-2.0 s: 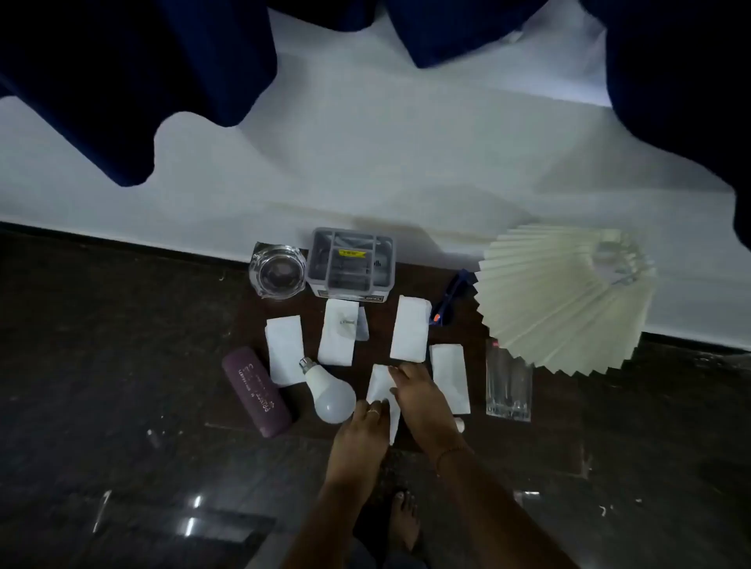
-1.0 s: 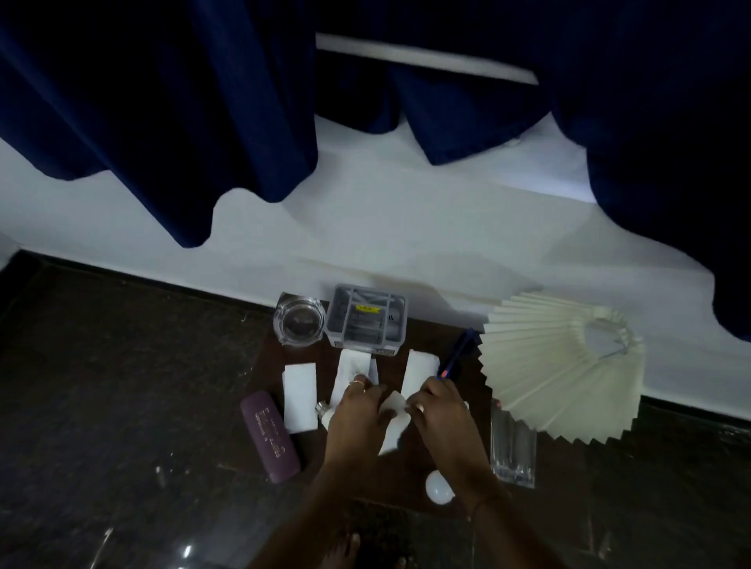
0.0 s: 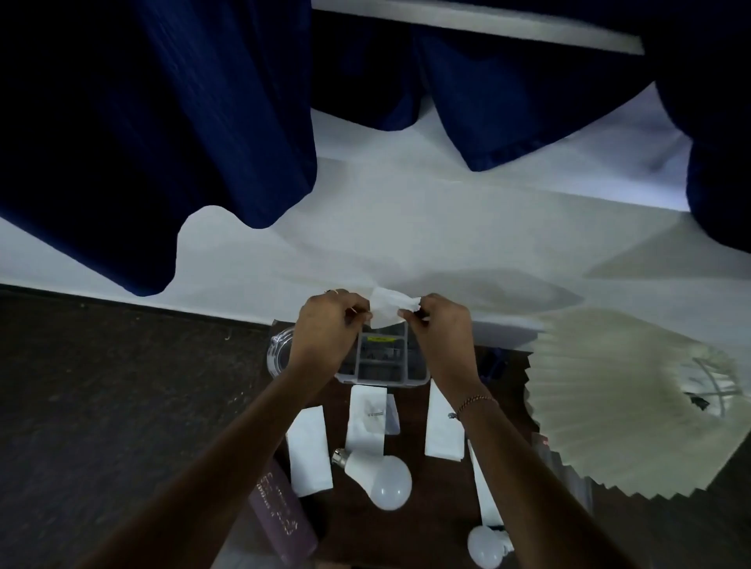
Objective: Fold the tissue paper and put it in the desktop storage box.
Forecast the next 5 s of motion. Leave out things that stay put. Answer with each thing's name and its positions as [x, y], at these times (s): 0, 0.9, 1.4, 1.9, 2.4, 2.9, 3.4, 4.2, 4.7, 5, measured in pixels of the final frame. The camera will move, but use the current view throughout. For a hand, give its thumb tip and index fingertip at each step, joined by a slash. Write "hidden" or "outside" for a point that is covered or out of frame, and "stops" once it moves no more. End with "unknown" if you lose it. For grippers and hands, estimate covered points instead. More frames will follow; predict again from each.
white folded tissue: [391, 306] [374, 323] [382, 315] stops
white folded tissue: [309, 451] [309, 451] [309, 451] [309, 448] [300, 434] [333, 349] [359, 323] [346, 344] stops
left hand: [369, 311]/[370, 308] [347, 327]/[348, 309] [290, 420]/[286, 415] [292, 418]/[291, 406] [292, 405]/[295, 390] [325, 352]/[324, 352] [305, 299]/[336, 301] [384, 397]/[405, 401] [421, 386]/[430, 402] [424, 403]/[430, 412]
right hand: [403, 309]/[407, 310] [394, 340]/[392, 321] [330, 412]/[324, 402] [317, 410]/[316, 398] [312, 406]/[307, 400] [347, 359]/[338, 357] [371, 326]/[345, 324] [481, 396]/[454, 386] [479, 406]/[461, 405] [466, 403]/[450, 409]

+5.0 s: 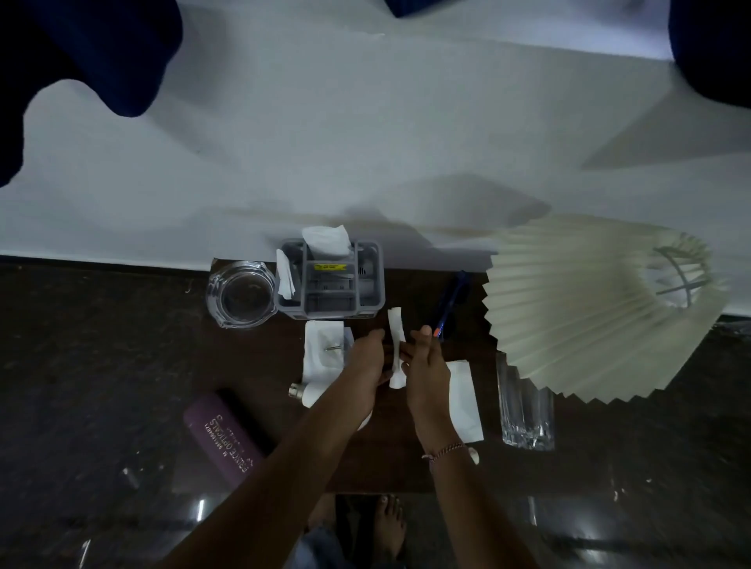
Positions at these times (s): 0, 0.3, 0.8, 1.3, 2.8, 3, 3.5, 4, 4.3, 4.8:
white folded tissue: [397, 347] [392, 352] [380, 288] [388, 250] [334, 287] stops
white folded tissue: [323, 351] [323, 351] [323, 351] [323, 351] [324, 351] [325, 350] [328, 351] [330, 344] [344, 324] [334, 266]
small clear plastic packet: [340, 346] [340, 346] hidden hidden [336, 342] [338, 342] [370, 343] [366, 349] [368, 349] [372, 350]
left hand: [381, 333]/[390, 343] [388, 348]/[397, 348] [380, 301]/[368, 303] [346, 239]/[366, 234] [293, 340]/[302, 331] [304, 344]/[300, 339] [316, 348]/[309, 343] [308, 339]/[309, 341] [317, 337]/[315, 338] [319, 274]/[303, 237]
right hand: [423, 328]/[407, 336] [416, 340]/[408, 335] [412, 308]/[403, 295] [429, 244]/[395, 236] [343, 339]/[333, 333] [346, 341]/[338, 335] [384, 346]/[380, 337] [370, 339]/[366, 323] [359, 326]/[348, 333] [342, 273]/[347, 242]

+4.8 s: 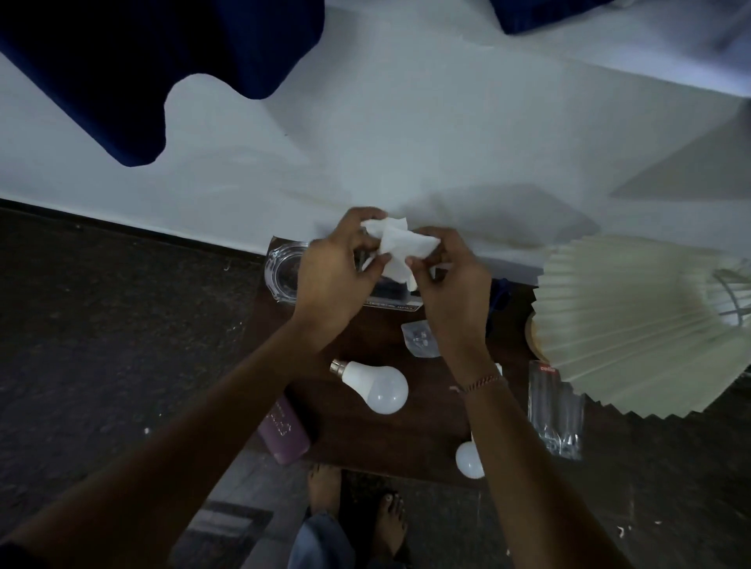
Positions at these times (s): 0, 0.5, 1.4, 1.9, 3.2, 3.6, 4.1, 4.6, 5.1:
white folded tissue: [420, 262] [420, 262] [420, 262] [420, 262] [420, 253] [435, 263] stops
white folded tissue: [404, 250] [391, 239] [383, 263] [390, 286] [390, 254] [383, 262] stops
white folded tissue: [483, 387] [483, 387] [483, 387] [483, 387] [483, 387] [483, 387] [483, 387] [511, 391] [495, 386]
left hand: [389, 256]/[381, 219] [375, 237]/[367, 227] [356, 262]/[359, 256] [367, 271]/[362, 273] [368, 251]/[373, 236] [360, 259]/[365, 245] [385, 271]/[379, 236] [468, 387]/[474, 376] [465, 371]/[453, 338]
right hand: [409, 258]/[418, 230] [401, 247]/[408, 226] [407, 268]/[408, 243] [421, 285]/[423, 260] [405, 290]/[406, 272] [428, 291]/[431, 270] [461, 339]/[463, 318] [491, 400]/[485, 379] [494, 392]/[484, 365]

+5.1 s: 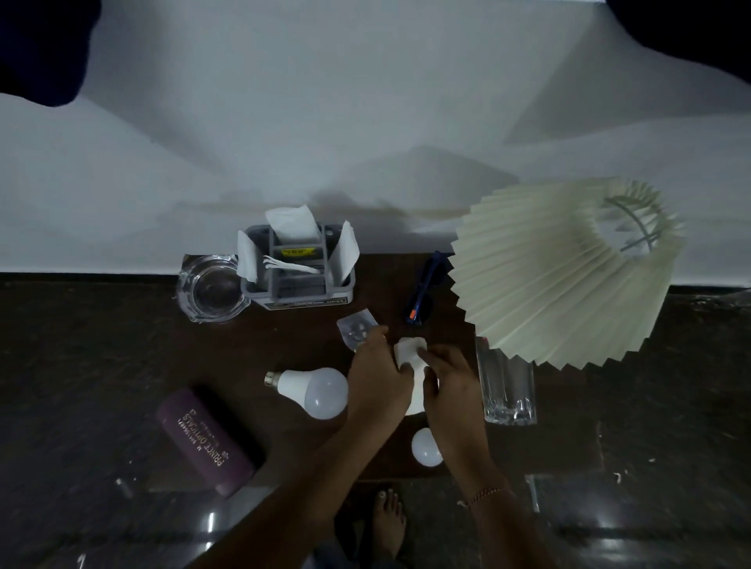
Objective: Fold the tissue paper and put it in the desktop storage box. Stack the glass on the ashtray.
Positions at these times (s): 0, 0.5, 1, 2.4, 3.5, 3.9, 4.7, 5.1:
white folded tissue: [412, 371] [306, 299] [282, 265] [293, 305] stops
clear drinking glass: [507, 382] [507, 382] [507, 382] [507, 382] [507, 382] [507, 384] [460, 407] [316, 404]
left hand: [404, 356]/[389, 325] [306, 288]/[299, 271] [280, 268]/[278, 252] [215, 336]/[224, 324] [434, 389]/[439, 372] [478, 351]/[483, 362] [414, 378]/[442, 393] [221, 354]/[299, 388]
right hand: [436, 373]/[423, 346] [353, 310]/[360, 272] [316, 275]/[316, 245] [324, 310]/[312, 296] [505, 404]/[496, 383] [526, 361]/[518, 365] [474, 391]/[451, 403] [326, 376]/[306, 392]

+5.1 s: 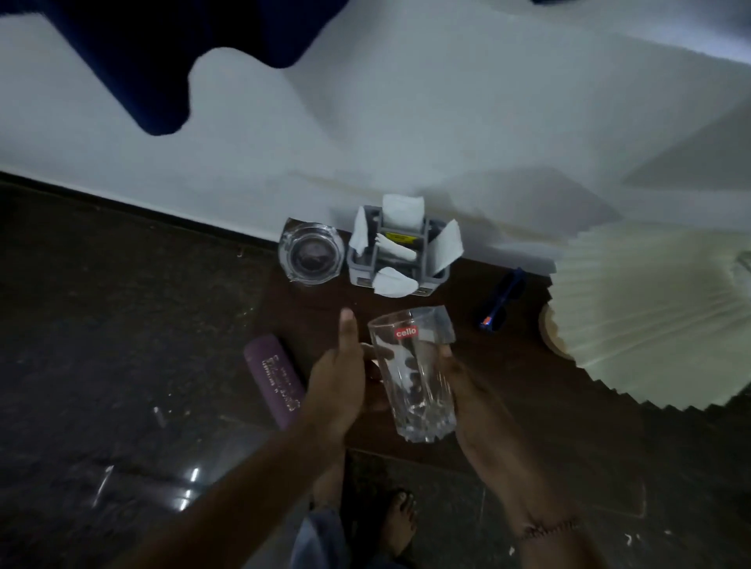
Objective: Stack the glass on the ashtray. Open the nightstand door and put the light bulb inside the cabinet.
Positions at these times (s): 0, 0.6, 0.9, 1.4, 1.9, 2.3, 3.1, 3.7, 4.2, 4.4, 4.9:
clear drinking glass: [413, 374] [290, 224] [306, 215] [308, 232] stops
dark wooden cabinet door: hidden hidden hidden hidden hidden hidden hidden [327, 435] [327, 435] [322, 433] [301, 434]
left hand: [348, 308]/[398, 357] [245, 174]/[244, 206] [274, 180]/[258, 201] [283, 206]/[265, 223] [286, 211]/[276, 217] [276, 189]/[260, 206] [350, 412]/[352, 428] [391, 476]/[387, 492] [417, 451]/[400, 441] [412, 458]/[396, 453] [383, 509]/[360, 506]
right hand: [435, 351]/[406, 362] [307, 198]/[298, 216] [313, 183]/[323, 189] [320, 211]/[331, 209] [325, 219]/[330, 215] [321, 200]/[331, 191] [410, 411]/[397, 390] [458, 490]/[444, 484] [453, 474]/[464, 456] [451, 472]/[465, 458] [435, 510]/[453, 505]

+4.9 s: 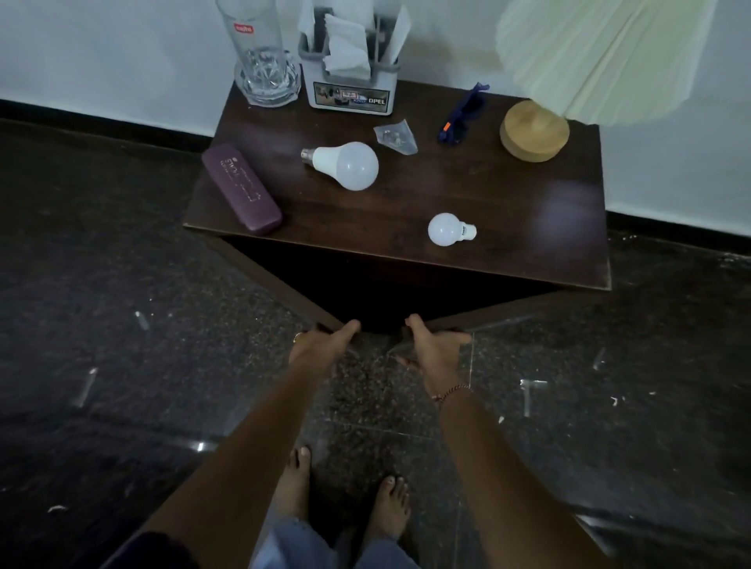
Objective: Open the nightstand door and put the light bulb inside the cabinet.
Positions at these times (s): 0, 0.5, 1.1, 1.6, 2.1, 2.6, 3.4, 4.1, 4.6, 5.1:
small white light bulb: [449, 230] [449, 230] [449, 230] [449, 230] [449, 230] [449, 230] [449, 230] [412, 288] [390, 267] [389, 245]
dark wooden cabinet door: [276, 285] [252, 322] [210, 328] [214, 327] [207, 335] [205, 329] stops
dark wooden cabinet door: [510, 310] [502, 352] [519, 370] [526, 372] [521, 381] [525, 374] stops
left hand: [355, 318]/[336, 334] [279, 387]/[267, 406] [154, 420]/[151, 403] [134, 432]/[141, 419] [150, 472]/[135, 427] [340, 341]/[334, 300] [431, 240]/[418, 207] [396, 293]/[389, 275] [384, 268]/[376, 261] [383, 251]/[375, 242]
right hand: [407, 314]/[428, 324] [452, 400]/[475, 399] [520, 464]/[536, 442] [536, 476]/[563, 449] [528, 507]/[535, 459] [474, 337]/[485, 302] [465, 242]/[493, 214] [428, 306]/[431, 285] [408, 272]/[408, 260] [402, 255]/[405, 244]

